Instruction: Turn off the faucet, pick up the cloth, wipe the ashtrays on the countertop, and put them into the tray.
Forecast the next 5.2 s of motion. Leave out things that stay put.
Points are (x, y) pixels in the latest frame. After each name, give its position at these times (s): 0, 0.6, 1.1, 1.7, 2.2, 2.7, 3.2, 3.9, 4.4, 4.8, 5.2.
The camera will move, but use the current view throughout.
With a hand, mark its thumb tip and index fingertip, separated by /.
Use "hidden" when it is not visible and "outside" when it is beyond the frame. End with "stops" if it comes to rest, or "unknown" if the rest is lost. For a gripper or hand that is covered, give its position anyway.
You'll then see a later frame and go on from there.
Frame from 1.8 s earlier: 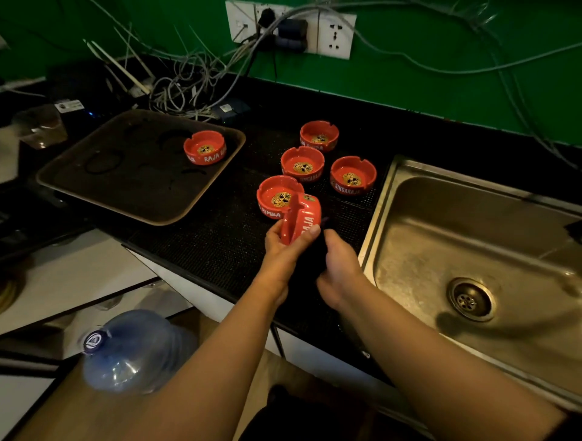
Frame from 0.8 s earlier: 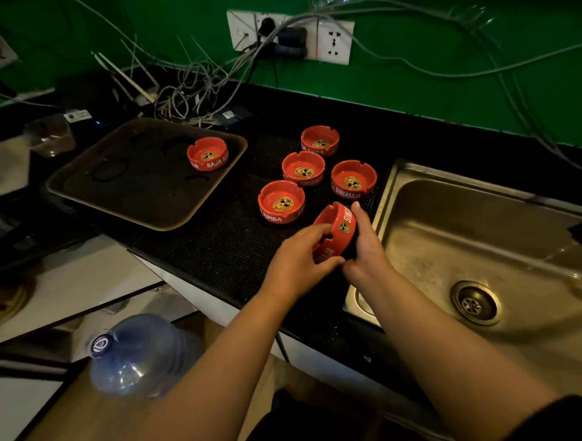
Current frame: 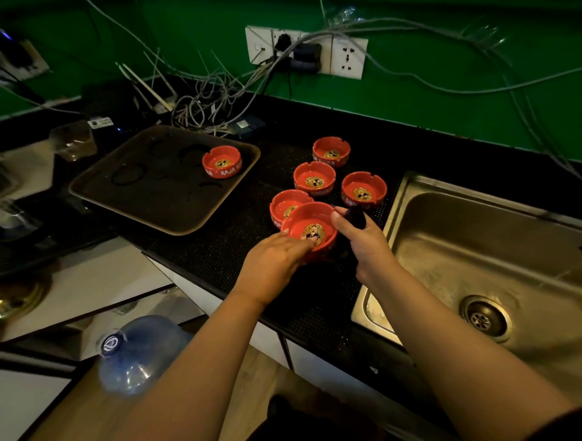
red ashtray: (310, 230) (213, 183) (197, 191) (190, 186) (194, 190) stops
dark purple cloth: (351, 222) (245, 172) (223, 177) (242, 175) (300, 189) (282, 212) (294, 218) (283, 218) (278, 206) (276, 214) (284, 211)
left hand: (301, 259)/(313, 242) (201, 214)/(211, 199) (183, 210)/(194, 204) (210, 187)/(217, 176) (298, 235)/(274, 176) (295, 230)/(266, 184) (299, 231)/(271, 187) (292, 228)/(276, 190) (297, 224)/(265, 187) (292, 228)/(265, 187) (298, 225)/(276, 188)
right hand: (331, 214)/(331, 210) (231, 173)/(236, 165) (212, 200)/(223, 175) (244, 187)/(239, 168) (302, 202)/(301, 177) (287, 213)/(275, 199) (300, 217)/(282, 215) (291, 217)/(278, 206) (289, 207)/(272, 192) (286, 216)/(268, 205) (289, 220)/(276, 199)

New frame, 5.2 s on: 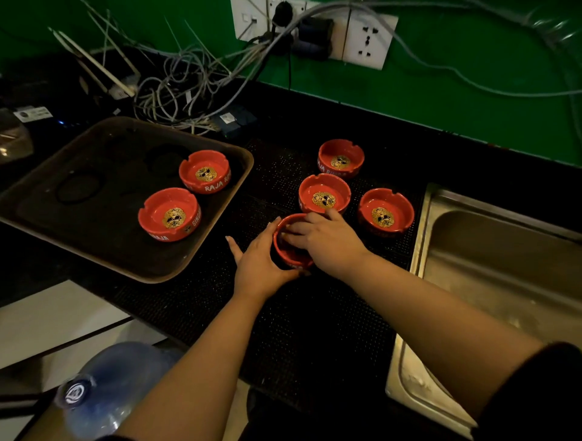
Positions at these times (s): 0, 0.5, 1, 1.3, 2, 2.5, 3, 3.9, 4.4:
red ashtray: (296, 241) (297, 241) (297, 241) (296, 239) (298, 241) (306, 239) (311, 233) (292, 251) (307, 246)
dark purple cloth: (291, 245) (308, 257) (307, 249) (294, 257) (295, 248) (348, 228) (339, 215) (298, 233) (323, 229)
left hand: (311, 266)/(279, 214) (307, 265)/(279, 216) (311, 266)/(279, 218) (305, 264)/(280, 217) (309, 266)/(280, 218) (306, 275)/(308, 255) (300, 222)/(306, 224) (284, 230)/(290, 224) (312, 231)/(307, 215)
right hand: (298, 257)/(280, 228) (308, 252)/(298, 242) (308, 242)/(304, 233) (295, 256)/(282, 242) (299, 264)/(283, 233) (354, 235)/(351, 210) (351, 217)/(343, 193) (310, 255)/(292, 229) (338, 247)/(319, 215)

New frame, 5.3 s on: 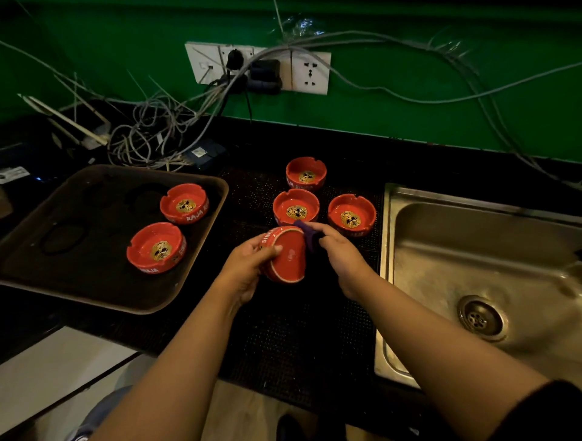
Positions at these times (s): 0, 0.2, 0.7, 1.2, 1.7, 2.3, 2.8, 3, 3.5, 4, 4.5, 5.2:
red ashtray: (284, 254) (277, 240) (271, 247) (270, 245) (282, 253) (278, 268) (278, 264) (271, 254) (244, 241) (153, 212) (119, 190) (127, 190)
dark purple cloth: (310, 238) (310, 245) (287, 238) (283, 254) (316, 246) (290, 270) (290, 258) (310, 243) (278, 224) (188, 188) (163, 181) (169, 181)
left hand: (282, 247)/(282, 233) (267, 238)/(267, 226) (268, 237)/(276, 237) (261, 237)/(275, 239) (279, 246)/(271, 234) (263, 242)/(280, 252) (264, 238)/(283, 246) (245, 235)/(259, 241) (222, 237)/(225, 236) (132, 214)/(135, 212) (99, 192)/(105, 192) (121, 190)/(114, 183)
right hand: (320, 238)/(301, 224) (309, 238)/(302, 226) (285, 253)/(279, 224) (287, 274)/(274, 249) (311, 236)/(302, 232) (300, 265)/(279, 244) (303, 258)/(285, 234) (308, 247)/(301, 240) (273, 224)/(269, 218) (182, 193)/(178, 185) (165, 191)/(160, 170) (174, 193)/(166, 171)

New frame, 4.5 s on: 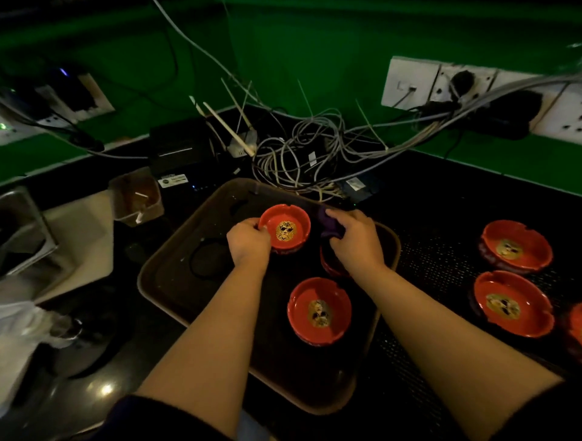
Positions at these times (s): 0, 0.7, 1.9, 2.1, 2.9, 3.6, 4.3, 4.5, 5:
red ashtray: (285, 228) (292, 229) (304, 241) stops
red ashtray: (512, 304) (512, 304) (507, 299) (519, 303) (542, 328) (525, 340) (576, 352) (554, 347) (560, 345)
dark purple cloth: (330, 225) (341, 228) outside outside (577, 342) (563, 349) outside outside outside
left hand: (260, 224)/(263, 222) (282, 226)/(272, 214) (508, 332)/(515, 315) (520, 325)/(510, 310) (537, 327)/(557, 331) (520, 335)/(535, 341) (579, 378)/(580, 371) (554, 386)/(552, 366) (546, 386)/(564, 380)
right hand: (332, 238)/(328, 209) (345, 244)/(340, 215) (580, 337)/outside outside (579, 377)/(577, 322) (572, 379)/(560, 326) outside outside outside

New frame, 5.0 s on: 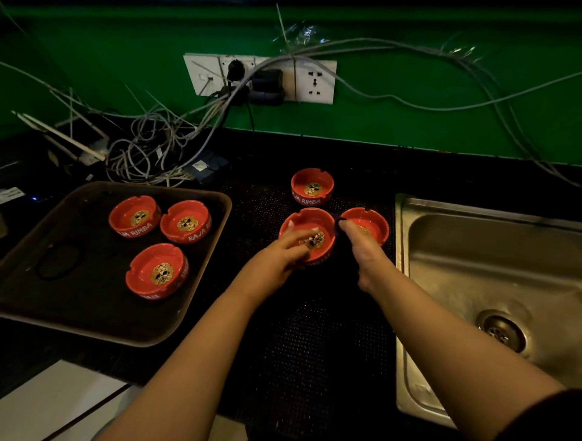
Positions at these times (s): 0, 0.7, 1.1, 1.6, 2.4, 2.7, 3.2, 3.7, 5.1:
red ashtray: (309, 235) (301, 244) (300, 255) (314, 257) (297, 245) (303, 242) (299, 237) (302, 230) (288, 239)
dark purple cloth: (341, 232) (333, 229) (330, 239) (317, 230) (306, 231) (313, 236) (297, 248) (304, 237) (300, 250)
left hand: (301, 264)/(311, 257) (283, 246)/(283, 219) (286, 233)/(287, 218) (298, 230)/(305, 225) (279, 225)/(290, 223) (284, 228)/(296, 222) (277, 225)/(289, 218) (282, 218)/(279, 204) (274, 219)/(274, 213)
right hand: (334, 222)/(324, 231) (323, 235)/(316, 218) (317, 250)/(314, 233) (320, 235)/(307, 217) (320, 244)/(312, 206) (313, 257)/(285, 237) (311, 256)/(282, 249) (310, 252)/(303, 226) (313, 258)/(304, 250)

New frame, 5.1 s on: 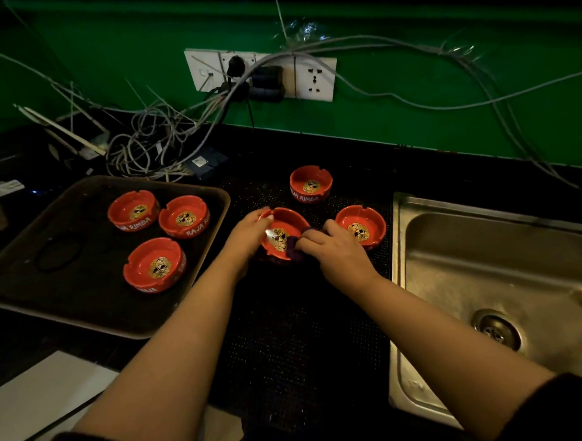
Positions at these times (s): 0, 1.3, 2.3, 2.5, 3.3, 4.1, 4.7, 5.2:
red ashtray: (285, 235) (283, 234) (293, 252) (283, 249) (270, 234) (244, 236) (112, 232) (94, 249)
dark purple cloth: (296, 246) (288, 238) (323, 230) (295, 226) (284, 234) (278, 229) (147, 213) (115, 226)
left hand: (272, 214)/(271, 209) (264, 222)/(267, 207) (280, 224)/(284, 238) (268, 224)/(284, 233) (253, 218)/(269, 222) (234, 233)/(224, 216) (80, 230)/(76, 215) (71, 247)/(71, 241)
right hand: (310, 254)/(300, 246) (305, 252)/(279, 219) (317, 219)/(315, 212) (298, 248)/(290, 208) (292, 261)/(285, 214) (267, 223)/(262, 227) (139, 222)/(139, 212) (118, 234)/(118, 231)

